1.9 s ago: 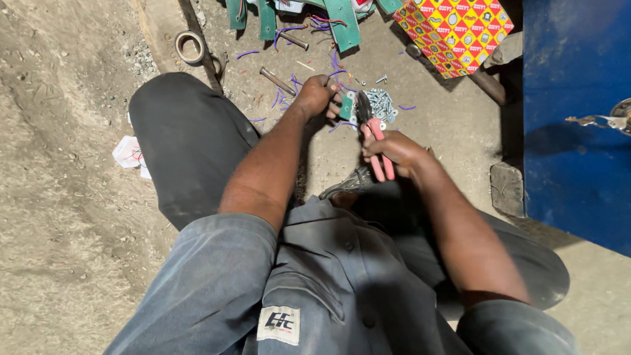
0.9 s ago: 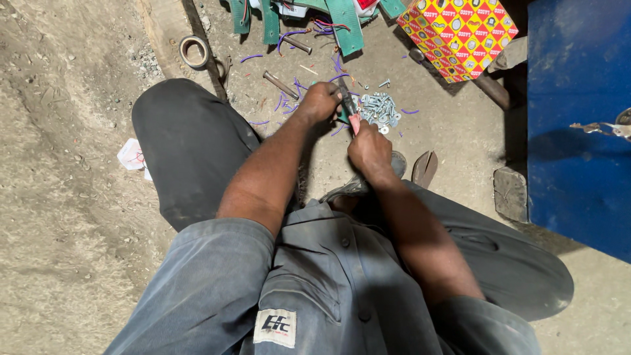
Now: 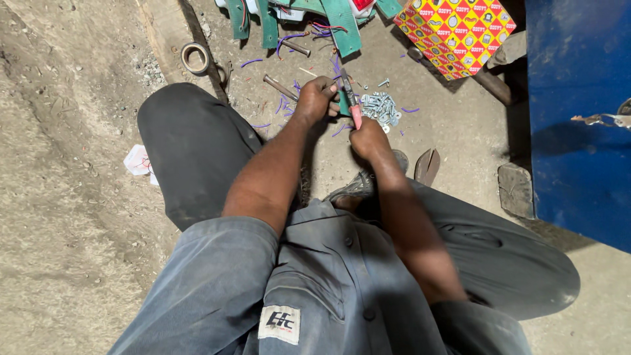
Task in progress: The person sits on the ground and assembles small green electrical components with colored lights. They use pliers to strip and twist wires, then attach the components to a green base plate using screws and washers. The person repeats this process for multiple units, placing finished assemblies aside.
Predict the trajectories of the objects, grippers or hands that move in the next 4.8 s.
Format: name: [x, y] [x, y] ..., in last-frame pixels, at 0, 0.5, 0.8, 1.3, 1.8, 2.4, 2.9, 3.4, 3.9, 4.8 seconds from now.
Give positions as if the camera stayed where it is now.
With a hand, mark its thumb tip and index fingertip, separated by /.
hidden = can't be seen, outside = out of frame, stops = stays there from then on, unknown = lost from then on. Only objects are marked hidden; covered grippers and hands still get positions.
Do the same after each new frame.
pink-handled pliers: [355, 111] [353, 113] [340, 120] [342, 120] [339, 116] [374, 130] [380, 151] stops
green light on green base plate: [343, 103] [343, 105] [347, 106] [341, 102] [345, 98] [336, 96] [329, 90] [331, 92] [331, 93] hidden
left hand: [336, 85]/[339, 87] [339, 94]/[337, 100] [325, 82]/[328, 90] [324, 86]/[326, 94] [326, 80]/[327, 86] [327, 93]/[330, 99] [328, 110]/[327, 110] [323, 104]/[330, 95] [326, 104]/[328, 93] [328, 79]/[328, 80]
right hand: [356, 132]/[359, 128] [357, 126]/[361, 121] [346, 135]/[333, 122] [342, 137]/[334, 129] [338, 129]/[331, 125] [372, 146]/[376, 139] [334, 109]/[331, 94] [333, 109]/[329, 98] [329, 104]/[331, 97] [320, 144]/[318, 145]

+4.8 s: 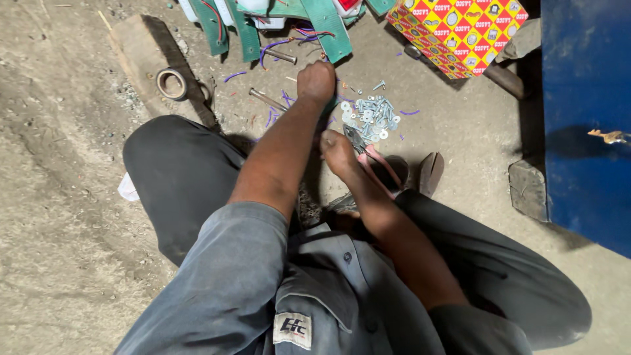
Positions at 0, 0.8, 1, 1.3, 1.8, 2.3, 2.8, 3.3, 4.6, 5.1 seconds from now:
green light on green base plate: hidden [316, 90] [316, 88] [319, 89] [323, 90] [325, 89] [330, 89] [327, 84] [333, 89] [332, 90]
left hand: [325, 71]/[326, 71] [310, 105]/[310, 110] [310, 110]/[308, 109] [314, 103]/[320, 107] [321, 104]/[327, 105] [323, 103]/[331, 105] [327, 103]/[334, 102] [322, 102]/[332, 107] [330, 100]/[333, 100] [327, 101]/[332, 100]
right hand: [321, 140]/[319, 142] [322, 114]/[318, 112] [321, 110]/[318, 109] [321, 110]/[319, 110] [332, 105]/[333, 108] [330, 114]/[334, 109] [335, 105]/[329, 110] [332, 119]/[332, 108] [339, 106]/[341, 109] [331, 113]/[335, 108]

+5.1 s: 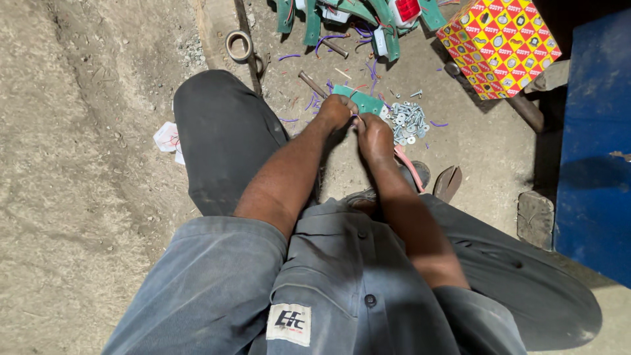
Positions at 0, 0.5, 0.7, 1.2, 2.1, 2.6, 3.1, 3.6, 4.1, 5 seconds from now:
green light on green base plate: [360, 101] [361, 100] [362, 100] [366, 103] [345, 95] [345, 91] [341, 88] [337, 86] [344, 89] [346, 92]
roll of tape: [239, 45] [239, 45] [239, 45] [239, 45] [337, 55] hidden hidden hidden hidden hidden
short purple wire: [355, 116] [355, 114] [353, 115] [351, 135] hidden hidden hidden hidden hidden hidden
left hand: [352, 111]/[357, 111] [352, 108]/[357, 104] [351, 115]/[357, 107] [344, 97]/[342, 89] [337, 73]/[335, 24] outside outside outside [343, 107]/[332, 107] [340, 115]/[336, 116]
right hand: [356, 120]/[360, 117] [358, 118]/[356, 116] [358, 114]/[353, 115] [359, 117]/[356, 118] [346, 106]/[345, 116] [343, 98]/[344, 103] [344, 94]/[342, 102] [342, 103]/[336, 103] [350, 111]/[347, 112] [353, 114]/[350, 115]

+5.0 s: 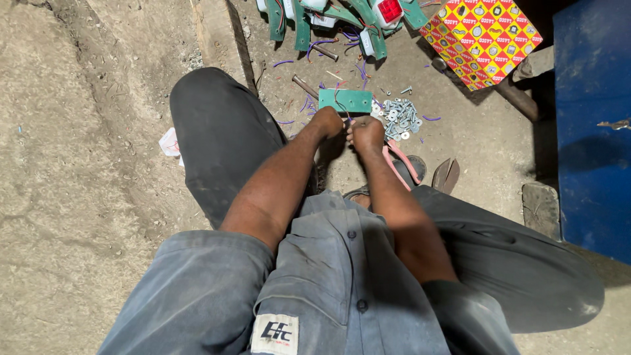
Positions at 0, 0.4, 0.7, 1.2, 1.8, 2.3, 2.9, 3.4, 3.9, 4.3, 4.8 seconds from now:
left hand: [341, 123]/[337, 124] [359, 109]/[353, 121] [357, 114]/[348, 120] [352, 130]/[350, 130] [361, 111]/[359, 115] [352, 120]/[349, 131] [358, 114]/[353, 126] [359, 102]/[357, 114] [355, 117]/[357, 128] [361, 111]/[359, 117] [356, 119]/[355, 131]
right hand: [353, 122]/[350, 123] [355, 125]/[351, 128] [349, 131]/[345, 135] [358, 128]/[357, 133] [353, 129]/[356, 127] [362, 127]/[366, 129] [354, 129]/[355, 130] [358, 130]/[363, 130] [355, 132]/[355, 133] [364, 131]/[366, 133] [350, 136]/[348, 137]

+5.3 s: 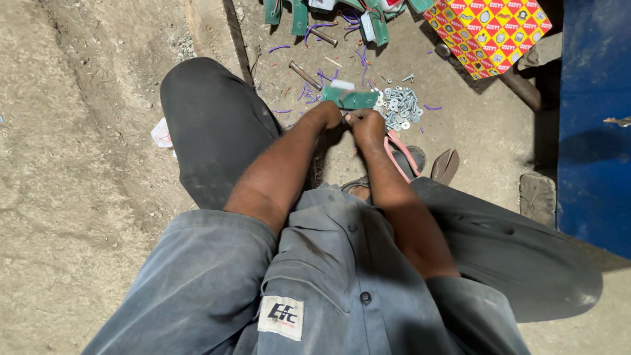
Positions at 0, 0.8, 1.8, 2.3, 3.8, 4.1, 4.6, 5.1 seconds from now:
green light on green base plate: [350, 97] [351, 96] [353, 98] [349, 101] [337, 95] stops
short purple wire: hidden [340, 130] [352, 145] [339, 146] hidden hidden hidden hidden
small metal washer: hidden hidden hidden hidden hidden [396, 101] [393, 85] [386, 85]
left hand: [345, 125]/[341, 124] [335, 122]/[327, 116] [365, 122]/[355, 123] [324, 67]/[326, 55] [396, 108]/[401, 101] [393, 100]/[398, 92] [386, 87]/[385, 83] [388, 98]/[387, 77]
right hand: [348, 119]/[352, 114] [344, 112]/[344, 115] [347, 109]/[346, 107] [345, 124]/[343, 125] [402, 123]/[400, 113] [403, 103]/[406, 94] [406, 83]/[407, 76] [401, 86]/[400, 82]

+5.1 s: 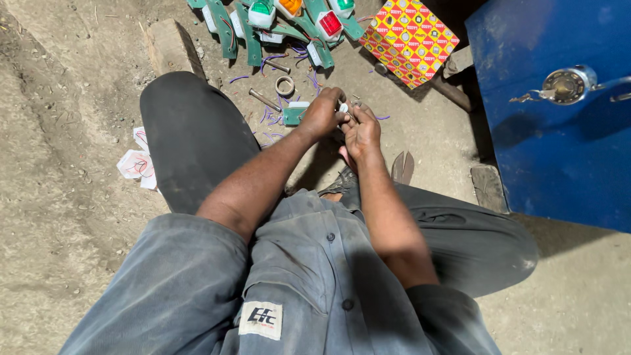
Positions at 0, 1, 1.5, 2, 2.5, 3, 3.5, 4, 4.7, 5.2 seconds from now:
green light on green base plate: [295, 114] [319, 132] [314, 118] [304, 104] [291, 119] [301, 111] [302, 109] [299, 108] [307, 114] [303, 108]
small metal washer: [343, 107] hidden hidden [329, 108] [327, 109] hidden hidden hidden hidden hidden
left hand: [347, 118]/[342, 100] [311, 131]/[311, 129] [325, 117]/[325, 107] [314, 77]/[314, 71] [296, 79]/[306, 71] [306, 82]/[309, 73] [306, 81]/[306, 70] [311, 84]/[310, 77] [320, 101]/[319, 93] [318, 103]/[314, 82]
right hand: [356, 108]/[355, 105] [324, 136]/[326, 141] [324, 122]/[323, 118] [343, 90]/[337, 98] [333, 80]/[324, 84] [325, 84]/[324, 78] [316, 91]/[313, 84] [353, 100]/[345, 100] [331, 93]/[331, 88] [326, 96]/[323, 90]

